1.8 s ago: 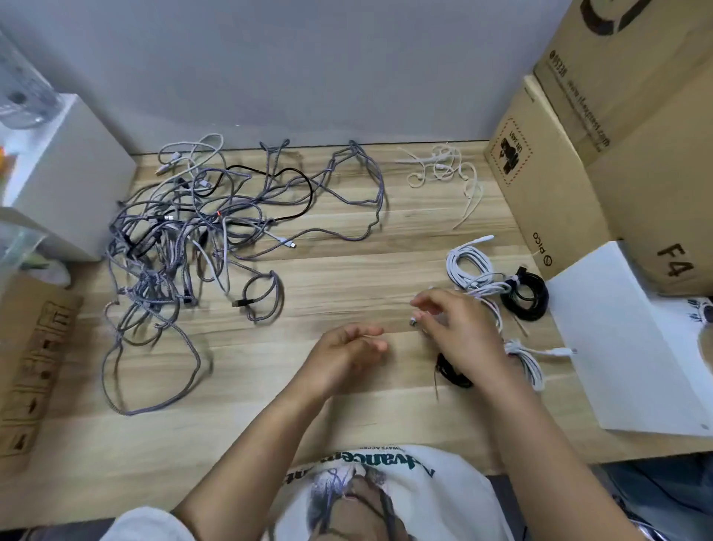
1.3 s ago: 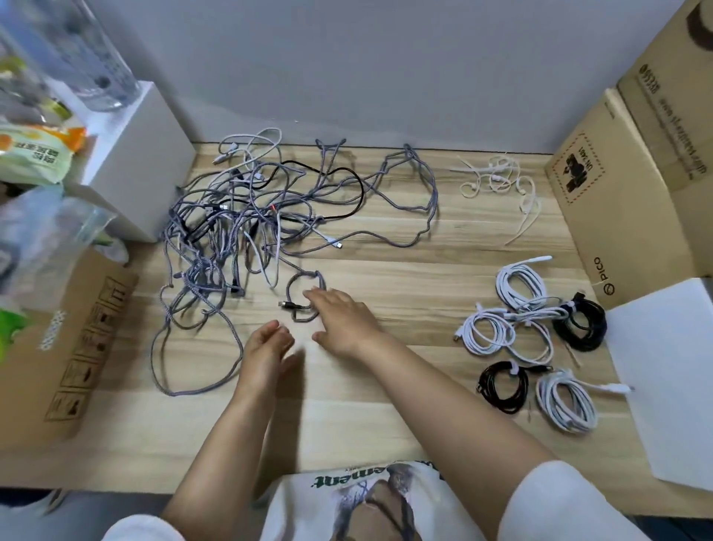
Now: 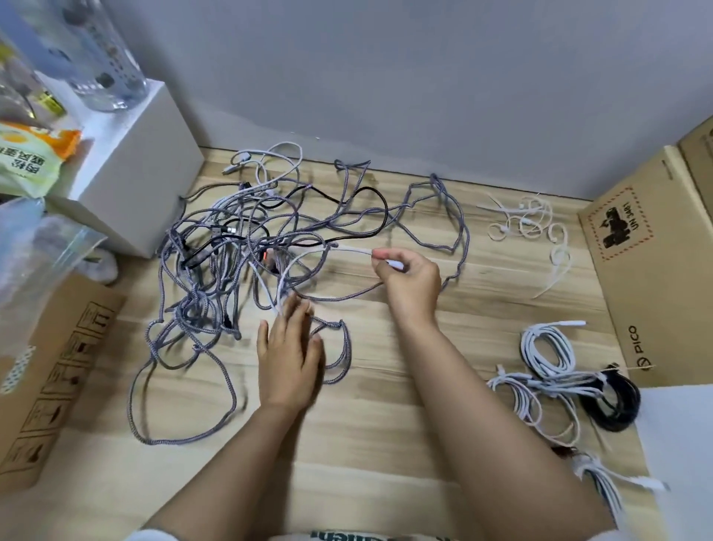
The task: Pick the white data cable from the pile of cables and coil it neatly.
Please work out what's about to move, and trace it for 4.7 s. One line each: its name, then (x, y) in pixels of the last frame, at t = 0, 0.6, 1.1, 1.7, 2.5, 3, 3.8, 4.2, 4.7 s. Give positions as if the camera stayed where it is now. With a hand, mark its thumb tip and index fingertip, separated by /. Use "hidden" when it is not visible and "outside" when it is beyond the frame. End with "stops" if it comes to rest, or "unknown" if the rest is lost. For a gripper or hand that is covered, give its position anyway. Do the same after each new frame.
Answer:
white data cable: (292, 265) (314, 311) (346, 305) (378, 351) (375, 288) (480, 263) (453, 248) (494, 284) (458, 308)
tangled pile of gray, black and white cables: (247, 257) (258, 270) (276, 273) (273, 309) (247, 303) (265, 296) (297, 292) (286, 308) (255, 241)
left hand: (315, 332)/(309, 303) (294, 332)/(316, 319) (276, 270)/(291, 258) (328, 287)/(335, 291) (297, 283)/(300, 311) (300, 311)/(289, 329) (357, 249)/(352, 270) (399, 403)/(398, 352) (323, 294)/(325, 264)
right hand: (374, 260)/(372, 250) (357, 244)/(344, 273) (405, 291)/(407, 325) (413, 270)/(414, 308) (332, 279)/(328, 279) (454, 230)/(429, 255) (416, 234)/(423, 248) (452, 249)/(464, 287) (433, 286)/(438, 311)

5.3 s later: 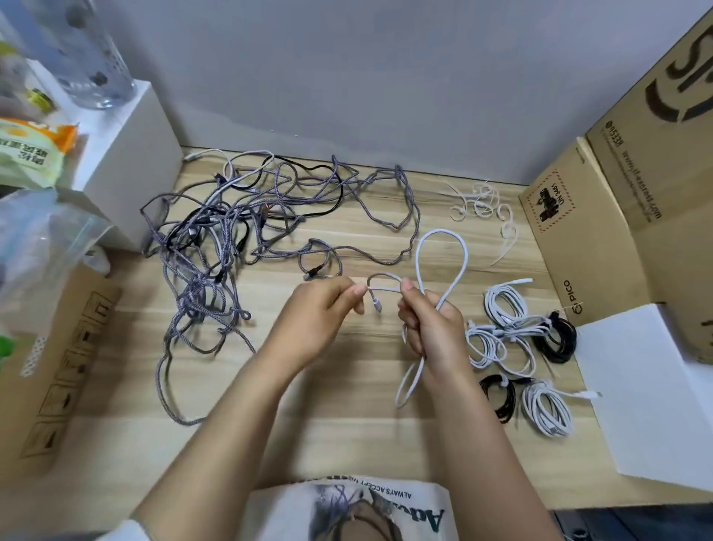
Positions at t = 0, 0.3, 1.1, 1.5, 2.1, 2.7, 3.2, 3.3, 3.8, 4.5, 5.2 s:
white data cable: (429, 301) (426, 332) (459, 309) (438, 354) (389, 348) (381, 359) (342, 333) (335, 329) (363, 372) (319, 310) (367, 374)
left hand: (365, 284)/(365, 311) (358, 305)/(357, 345) (367, 322)/(340, 355) (336, 279)/(368, 278) (326, 292)/(345, 271) (364, 347)/(372, 391) (337, 284)/(370, 251) (337, 290)/(355, 257) (371, 329)/(355, 387) (315, 260)/(372, 244) (374, 323)/(379, 398)
right hand: (402, 280)/(403, 303) (383, 330)/(410, 309) (357, 321)/(339, 297) (355, 329)/(342, 347) (347, 364)/(356, 376) (353, 334)/(373, 330) (327, 349)/(318, 359) (328, 354)/(324, 361) (329, 393)/(339, 386) (332, 348)/(339, 385) (329, 383)/(356, 357)

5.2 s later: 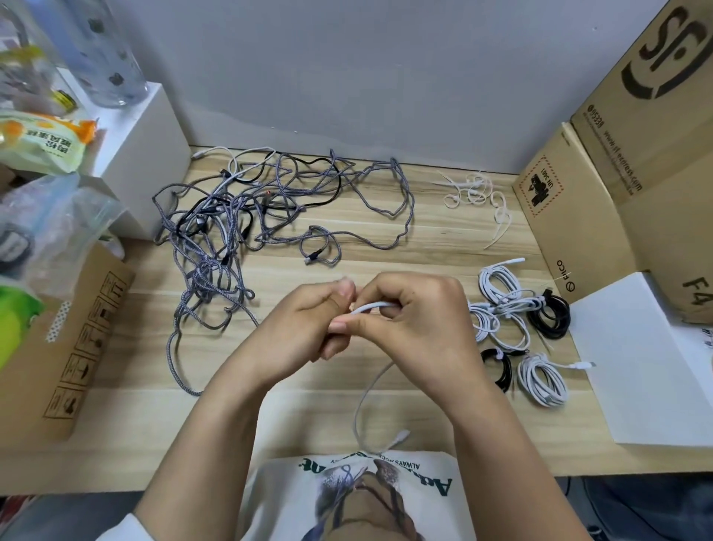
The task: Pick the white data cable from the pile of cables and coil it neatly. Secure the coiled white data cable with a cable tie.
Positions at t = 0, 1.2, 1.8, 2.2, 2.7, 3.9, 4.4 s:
white data cable: (356, 315) (342, 311) (318, 256) (329, 280) (353, 318) (357, 195) (343, 212)
translucent white cable tie: hidden hidden hidden hidden hidden (447, 177) (428, 225)
left hand: (362, 270)/(368, 334) (360, 278)/(353, 334) (321, 221)/(368, 215) (362, 286)/(368, 261) (357, 256)/(346, 361) (347, 178)/(350, 210) (327, 199)/(338, 225)
right hand: (321, 319)/(347, 301) (333, 304)/(334, 319) (342, 297)/(333, 315) (325, 329)/(330, 336) (308, 335)/(338, 311) (425, 193)/(432, 196) (436, 217)/(431, 206)

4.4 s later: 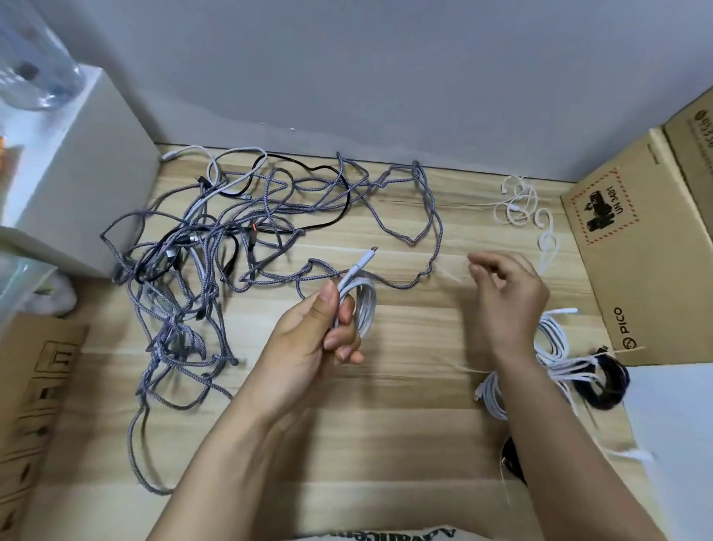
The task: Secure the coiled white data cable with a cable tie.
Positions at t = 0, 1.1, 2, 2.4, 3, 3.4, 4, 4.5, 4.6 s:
white data cable: (354, 301) (395, 502) (378, 467) (356, 440) (364, 434) (358, 454) (376, 449) (363, 443) (363, 445)
translucent white cable tie: (462, 277) outside outside outside outside outside outside (398, 524) (398, 523)
left hand: (331, 282)/(346, 319) (435, 537)/outside (407, 537)/(367, 476) (378, 473)/(348, 445) (385, 456)/(352, 446) (377, 447)/(366, 490) (375, 453)/(385, 513) (372, 454)/(363, 478) (371, 459)/(362, 482)
right hand: (474, 265)/(469, 252) (400, 436)/(422, 474) (409, 451)/(420, 487) (388, 467)/(388, 487) (385, 444)/(373, 459) outside outside outside (420, 540)/outside

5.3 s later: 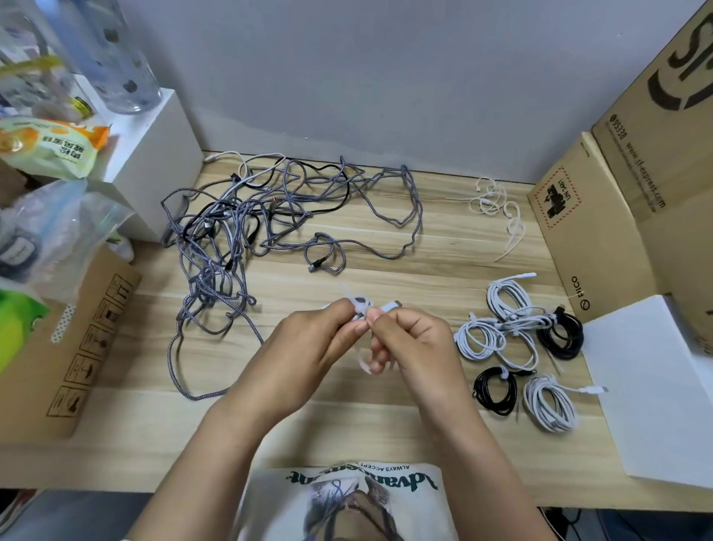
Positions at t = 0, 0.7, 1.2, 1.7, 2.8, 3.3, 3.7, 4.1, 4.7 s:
white data cable: (362, 312) (375, 360) (376, 373) (353, 348) (335, 351) (356, 319) (365, 322) (375, 326) (371, 325)
translucent white cable tie: (363, 335) (382, 377) (385, 341) (378, 334) (334, 301) (390, 309) (431, 314) (470, 320) (427, 346)
left hand: (365, 319)/(351, 333) (389, 372)/(381, 368) (404, 394)/(375, 382) (364, 363)/(359, 356) (356, 319)/(361, 343) (363, 318)/(361, 345) unknown
right hand: (362, 309)/(372, 339) (367, 300)/(366, 312) (377, 275)/(377, 293) (381, 292)/(389, 311) (353, 306)/(330, 338) unknown

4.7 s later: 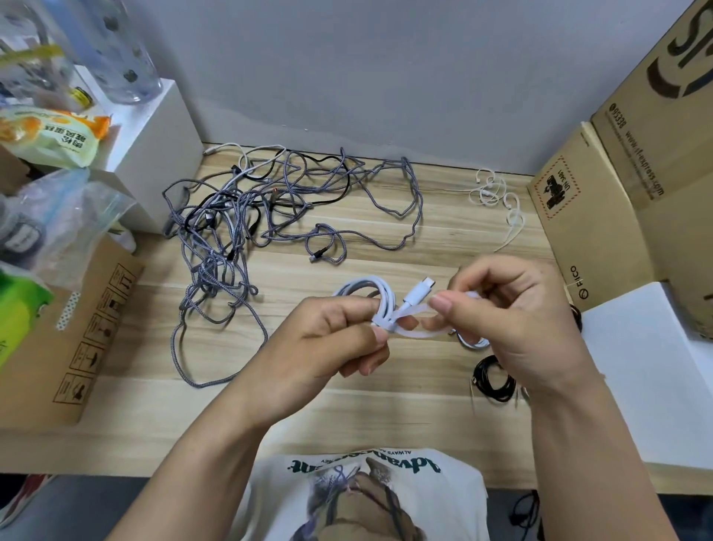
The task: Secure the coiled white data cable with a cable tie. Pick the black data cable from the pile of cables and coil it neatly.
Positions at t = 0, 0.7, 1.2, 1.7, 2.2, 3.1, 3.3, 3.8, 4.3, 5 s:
white data cable: (373, 307) (359, 326) (357, 342) (368, 345) (407, 343) (465, 341) (483, 351) (448, 361) (453, 364) (448, 354)
translucent white cable tie: (429, 323) (382, 328) (366, 350) (376, 362) (406, 341) (448, 313) (467, 328) (438, 341) stops
left hand: (381, 332)/(386, 349) (389, 351)/(384, 378) (376, 386)/(387, 363) (379, 373)/(395, 375) (397, 331)/(418, 325) (456, 330)/(445, 303) (469, 350)/(472, 316) (429, 344)/(431, 332) (432, 346)/(430, 332) (253, 297)/(234, 264)
right hand: (424, 306)/(453, 314) (367, 330)/(372, 317) (362, 344)/(363, 342) (371, 352)/(370, 351) (347, 321)/(346, 332) (462, 338)/(462, 320) (477, 341)/(470, 335) (450, 345)/(454, 340) (455, 344)/(451, 331) (307, 305)/(300, 303)

